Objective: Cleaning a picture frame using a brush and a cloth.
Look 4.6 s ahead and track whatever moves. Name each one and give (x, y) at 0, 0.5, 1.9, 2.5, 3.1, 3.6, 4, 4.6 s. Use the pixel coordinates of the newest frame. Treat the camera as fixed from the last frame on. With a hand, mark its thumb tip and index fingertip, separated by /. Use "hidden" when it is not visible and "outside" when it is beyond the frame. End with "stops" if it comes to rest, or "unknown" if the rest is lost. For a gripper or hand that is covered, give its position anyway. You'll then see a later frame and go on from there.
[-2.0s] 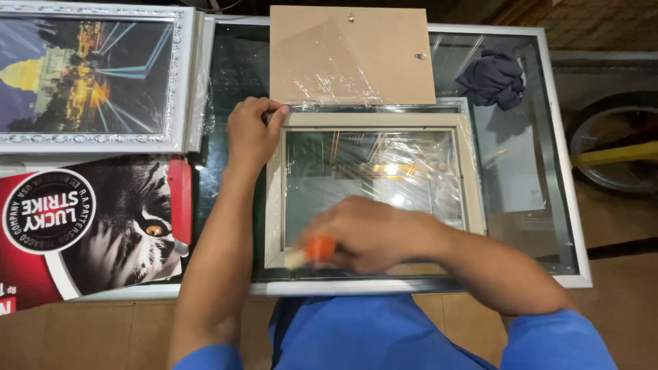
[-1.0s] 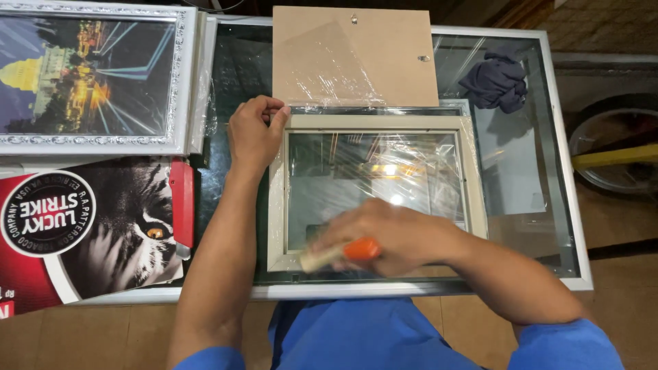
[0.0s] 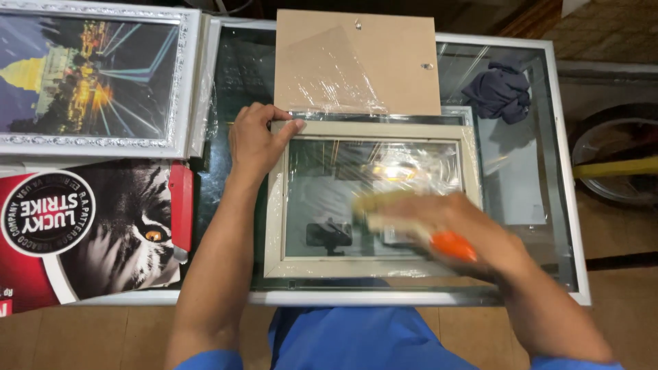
paintbrush with orange-tipped handle: (401, 221) (458, 185) (513, 197) stops
dark navy cloth: (499, 92) (499, 92) (459, 139) (319, 161) (305, 164) (375, 170) (379, 183) (364, 175)
left hand: (300, 129)/(288, 123) (299, 125)/(286, 125) (295, 118)/(288, 119) (304, 119)/(294, 123) (304, 120)/(294, 122) (368, 172)/(365, 155) (392, 194)/(387, 149) (357, 153)/(377, 139)
right hand: (398, 230)/(372, 215) (452, 205)/(443, 191) (470, 163)/(464, 124) (331, 194)/(328, 160) (309, 189)/(304, 176) (419, 150)/(388, 149) (401, 182)/(408, 161) (389, 184)/(394, 164)

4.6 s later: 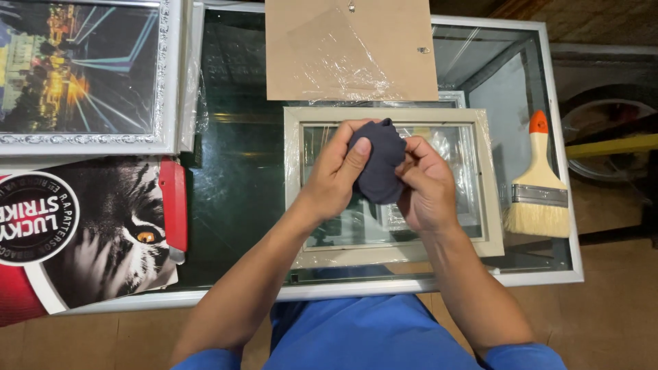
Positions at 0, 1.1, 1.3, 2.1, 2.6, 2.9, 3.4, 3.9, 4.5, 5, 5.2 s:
dark navy cloth: (378, 160) (431, 140) (322, 154) (308, 153) (431, 134) (309, 130) (463, 188) (338, 197) (313, 196) (414, 166) (323, 136)
left hand: (368, 137)/(386, 122) (298, 106)/(292, 106) (301, 107)/(293, 108) (300, 107)/(292, 107) (298, 105)/(293, 107) stops
right hand: (395, 168)/(399, 148) (420, 159)/(440, 126) (320, 178)/(326, 141) (313, 174)/(315, 138) (420, 151)/(438, 127) (313, 148)/(307, 113) (465, 204)/(464, 177) (339, 216)/(335, 183) (305, 214)/(304, 188) (405, 180)/(419, 159) (326, 154)/(322, 124)

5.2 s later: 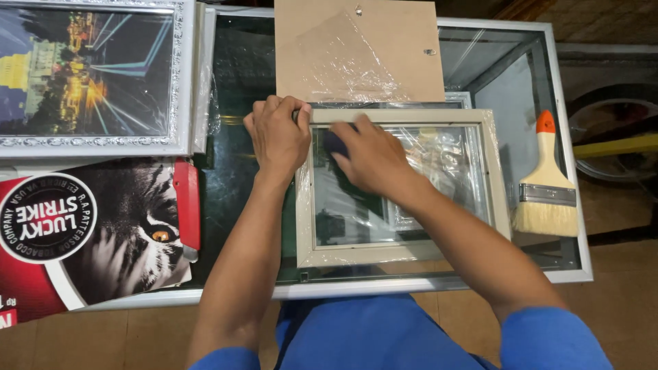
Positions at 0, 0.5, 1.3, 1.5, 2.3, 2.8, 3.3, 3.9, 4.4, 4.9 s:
dark navy cloth: (335, 142) (416, 220) (404, 143) (472, 139) (344, 142) (444, 149) (358, 162) (325, 190) (429, 165) (464, 195)
right hand: (338, 160)/(335, 130) (419, 236)/(407, 211) (401, 159)/(404, 134) (469, 152)/(476, 129) (346, 157)/(344, 127) (435, 163)/(448, 144) (359, 180)/(362, 157) (330, 210)/(326, 179) (421, 180)/(432, 161) (466, 210)/(475, 186)

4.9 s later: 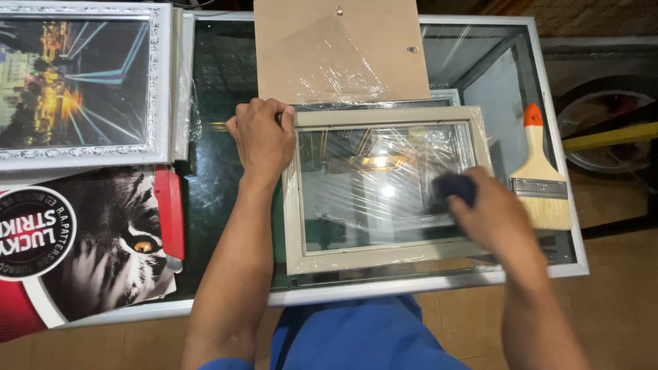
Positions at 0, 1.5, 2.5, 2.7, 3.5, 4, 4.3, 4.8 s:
dark navy cloth: (453, 189) (459, 142) (348, 152) (306, 135) (377, 211) (456, 190) (333, 205) (452, 151)
right hand: (456, 205)/(464, 180) (455, 151)/(471, 128) (351, 169)/(350, 140) (315, 149)/(301, 120) (392, 225)/(366, 214) (468, 207)/(453, 181) (342, 230)/(325, 193) (446, 170)/(462, 146)

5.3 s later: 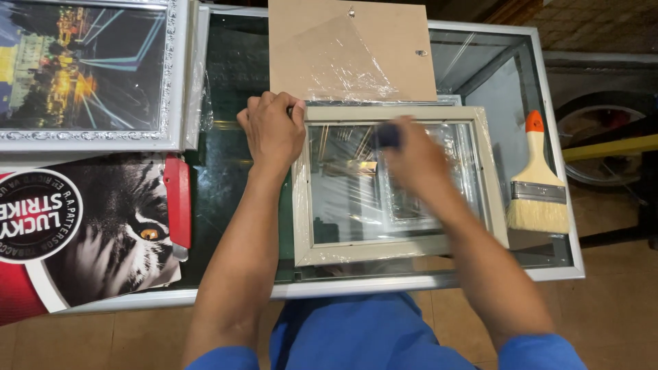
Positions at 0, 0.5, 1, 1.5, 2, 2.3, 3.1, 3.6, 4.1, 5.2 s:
dark navy cloth: (388, 136) (321, 149) (452, 138) (383, 139) (328, 146) (324, 183) (320, 158) (454, 136) (317, 151) (384, 135)
right hand: (389, 155)/(393, 127) (328, 170)/(328, 136) (446, 148)/(464, 131) (384, 156)/(392, 132) (335, 165)/(328, 132) (342, 196)/(318, 169) (326, 177)/(323, 145) (449, 149)/(465, 131) (328, 167)/(315, 138) (391, 150)/(388, 124)

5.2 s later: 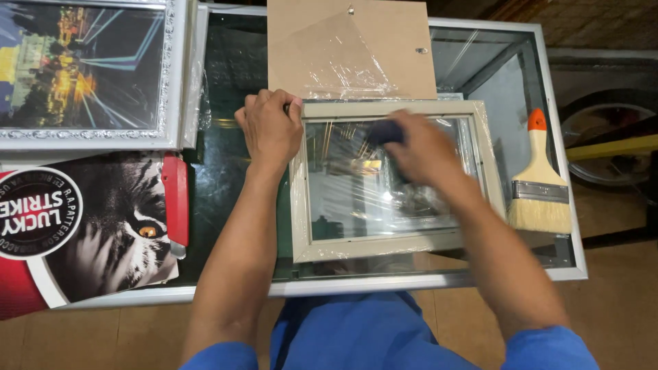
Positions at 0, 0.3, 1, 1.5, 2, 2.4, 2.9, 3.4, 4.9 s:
dark navy cloth: (385, 134) (450, 171) (457, 141) (315, 183) (438, 151) (342, 162) (379, 151) (378, 131) (325, 143)
right hand: (392, 149)/(389, 123) (451, 189)/(454, 162) (452, 153)/(462, 129) (323, 200)/(317, 172) (433, 169)/(447, 148) (350, 180)/(347, 150) (382, 171)/(385, 145) (383, 148)/(384, 121) (330, 162)/(333, 133)

